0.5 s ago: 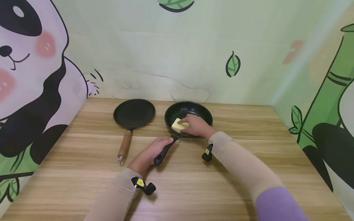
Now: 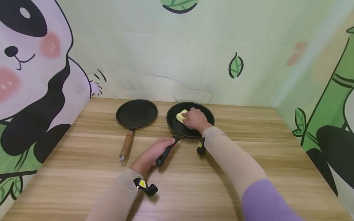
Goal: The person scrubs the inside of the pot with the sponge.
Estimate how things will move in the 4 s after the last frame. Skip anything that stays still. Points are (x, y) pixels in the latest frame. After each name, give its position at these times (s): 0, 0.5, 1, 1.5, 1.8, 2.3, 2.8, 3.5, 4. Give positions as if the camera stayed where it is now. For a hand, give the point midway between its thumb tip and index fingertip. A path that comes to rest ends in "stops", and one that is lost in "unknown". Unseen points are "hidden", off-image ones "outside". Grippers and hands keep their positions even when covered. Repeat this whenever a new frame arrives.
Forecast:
yellow sponge: (183, 117) (187, 117) (180, 126) (206, 104) (218, 105) (234, 114) (235, 118) (231, 119) (228, 122)
left hand: (174, 140) (173, 140) (174, 140) (180, 139) (185, 139) (188, 138) (190, 139) stops
right hand: (180, 118) (183, 117) (179, 125) (200, 103) (213, 102) (227, 109) (228, 113) (224, 113) (221, 116)

